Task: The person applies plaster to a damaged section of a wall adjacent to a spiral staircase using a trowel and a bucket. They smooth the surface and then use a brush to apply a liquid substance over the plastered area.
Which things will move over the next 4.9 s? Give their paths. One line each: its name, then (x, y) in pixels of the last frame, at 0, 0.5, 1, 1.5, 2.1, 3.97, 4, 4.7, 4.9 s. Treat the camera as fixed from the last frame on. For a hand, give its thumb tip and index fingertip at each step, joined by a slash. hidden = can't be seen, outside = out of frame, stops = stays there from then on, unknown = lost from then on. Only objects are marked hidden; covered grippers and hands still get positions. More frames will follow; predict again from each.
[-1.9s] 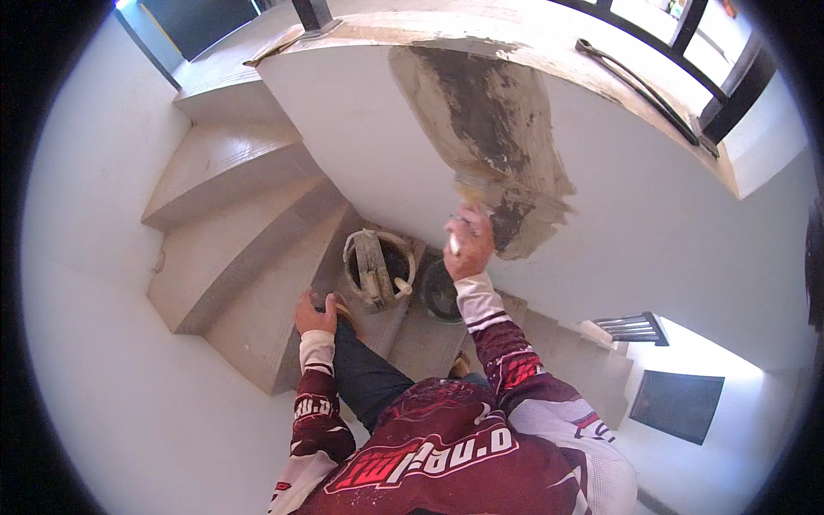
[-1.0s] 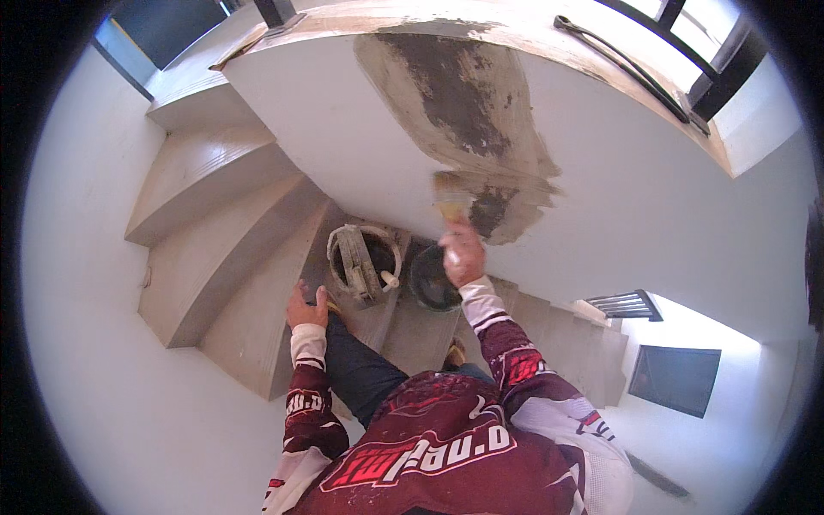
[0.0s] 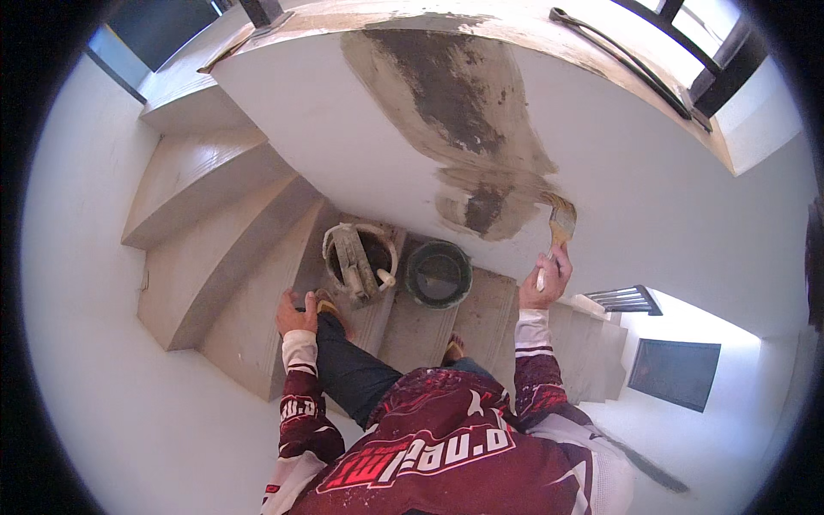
wooden-handled paintbrush: (560, 229) (491, 214) (474, 210) (512, 221) (518, 224) (528, 143) (533, 148) outside outside
left hand: (310, 295)/(289, 289) (313, 290)/(293, 284) (312, 289)/(293, 284) (313, 292)/(294, 287) (311, 293)/(291, 287) (324, 284)/(303, 274) (322, 285)/(302, 275) (327, 280)/(306, 271) (330, 279)/(308, 270)
right hand: (533, 263)/(531, 259) (487, 252)/(483, 248) (460, 243)/(453, 239) (491, 251)/(490, 246) (513, 261)/(512, 255) (532, 166)/(540, 166) (537, 174)/(545, 174) outside outside

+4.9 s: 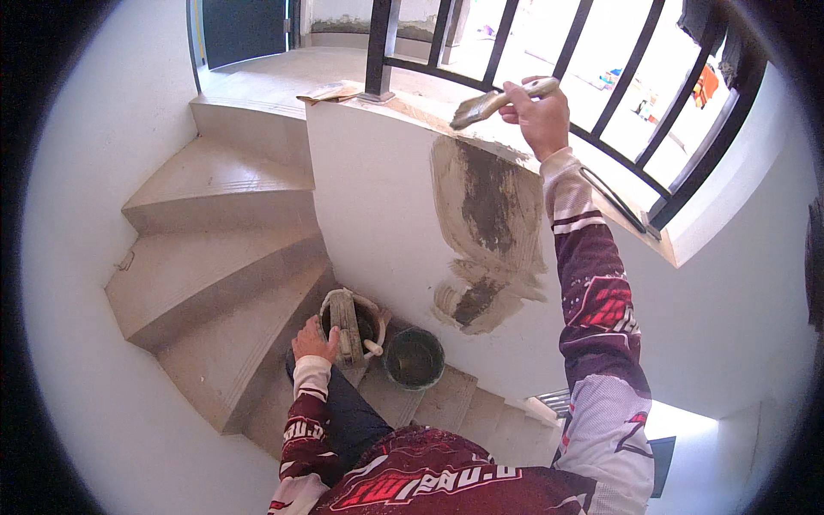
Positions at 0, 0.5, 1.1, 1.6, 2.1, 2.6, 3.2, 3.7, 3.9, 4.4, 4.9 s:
wooden-handled paintbrush: (500, 100) (552, 133) (465, 87) (541, 116) (492, 110) (544, 133) (526, 126) (534, 130) (558, 138) (486, 113) (494, 168)
right hand: (510, 86)/(518, 90) (554, 103)/(559, 96) (469, 68)/(481, 70) (545, 91)/(555, 96) (503, 88)/(512, 92) (553, 110)/(560, 115) (541, 103)/(549, 105) (544, 110)/(550, 114) (562, 120)/(566, 118) (489, 111)/(492, 105) (509, 206)/(513, 200)

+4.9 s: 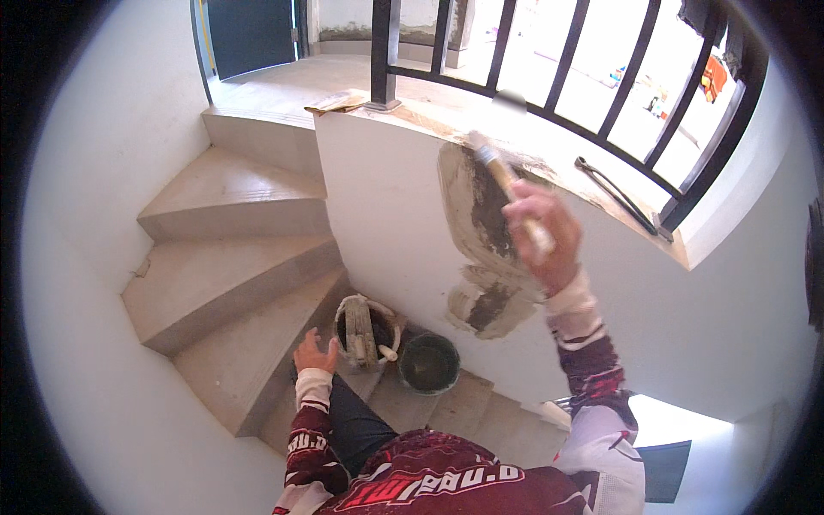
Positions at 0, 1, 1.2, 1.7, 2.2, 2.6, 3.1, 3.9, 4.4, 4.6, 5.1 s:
wooden-handled paintbrush: (498, 174) (462, 200) (513, 214) (528, 237) (521, 261) (525, 280) (510, 251) (511, 314) (540, 292) (516, 320) (516, 329)
right hand: (514, 212)/(517, 206) (467, 236)/(476, 233) (515, 242)/(524, 242) (517, 272)/(527, 274) (508, 286)/(513, 282) (514, 305)/(520, 304) (502, 286)/(508, 286) (504, 340)/(505, 333) (526, 319)/(526, 319) (507, 343)/(508, 342) (509, 354)/(510, 346)

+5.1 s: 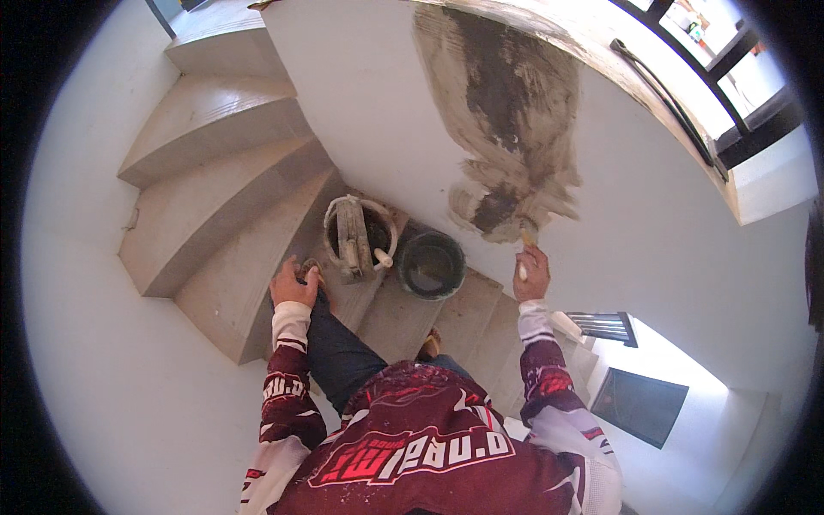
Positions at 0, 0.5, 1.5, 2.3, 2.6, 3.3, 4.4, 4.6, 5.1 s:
wooden-handled paintbrush: (528, 239) (481, 257) (455, 228) (448, 272) (455, 282) (439, 280) (439, 283) (442, 281) (446, 283)
left hand: (313, 270)/(292, 258) (298, 283)/(278, 272) (292, 295)/(272, 285) (306, 312)/(284, 299) (317, 337)/(295, 324) (320, 356)/(300, 347) (313, 337)/(294, 322) (311, 338)/(292, 324) (318, 336)/(300, 320)
right hand: (518, 267)/(519, 259) (477, 275)/(474, 266) (450, 254)/(446, 245) (461, 272)/(462, 271) (458, 290)/(460, 283) (443, 285)/(449, 285) (443, 292)/(448, 289) stops

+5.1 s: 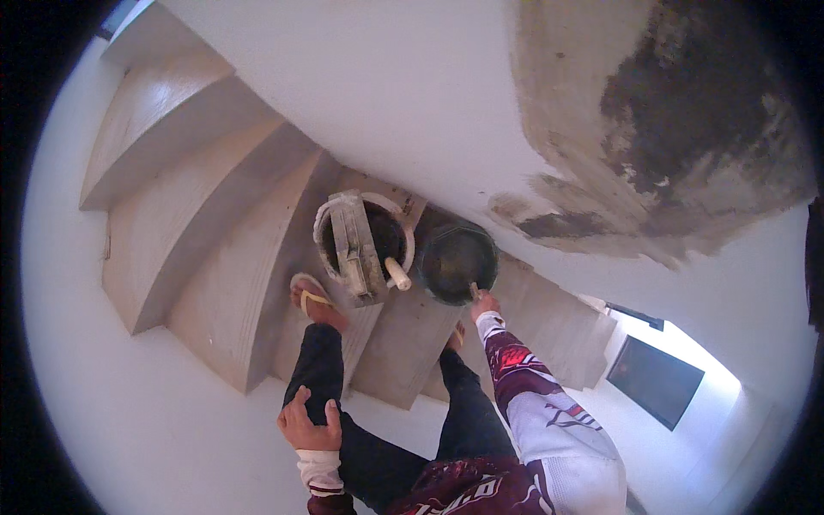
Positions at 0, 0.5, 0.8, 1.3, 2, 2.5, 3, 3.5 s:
left hand: (328, 405)/(303, 391) (321, 383)/(296, 367) (309, 356)/(283, 340) (296, 339)/(273, 326) (293, 318)/(268, 307) (352, 301)/(321, 283) (362, 207)/(335, 203) unknown
right hand: (474, 297)/(479, 290) (491, 271)/(508, 260) (522, 241)/(531, 226) (527, 235)/(535, 220) (462, 337)/(465, 321) (481, 373)/(482, 368) (517, 334)/(520, 332) (529, 327)/(529, 325)

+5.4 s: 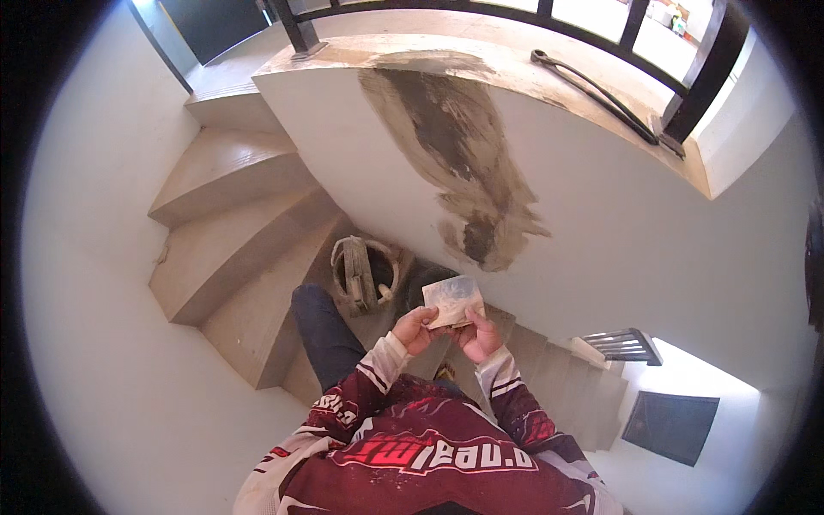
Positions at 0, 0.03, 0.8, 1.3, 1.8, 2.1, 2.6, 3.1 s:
folded brown paper: (453, 301) (455, 305) (496, 288) (448, 324) (421, 305) (428, 317) (405, 236) (395, 87)
left hand: (433, 308)/(439, 308) (432, 311)/(439, 310) (338, 335)/(322, 312) (438, 320)/(444, 319) (420, 303)/(426, 301) (413, 315)/(417, 315) (408, 251)/(405, 246) (413, 104)/(383, 84)
right hand: (472, 309)/(463, 300) (475, 309)/(467, 300) (512, 303)/(501, 290) (459, 331)/(448, 325) (470, 356)/(464, 355) (498, 436)/(504, 435) (531, 378)/(534, 375) (558, 356)/(558, 355)

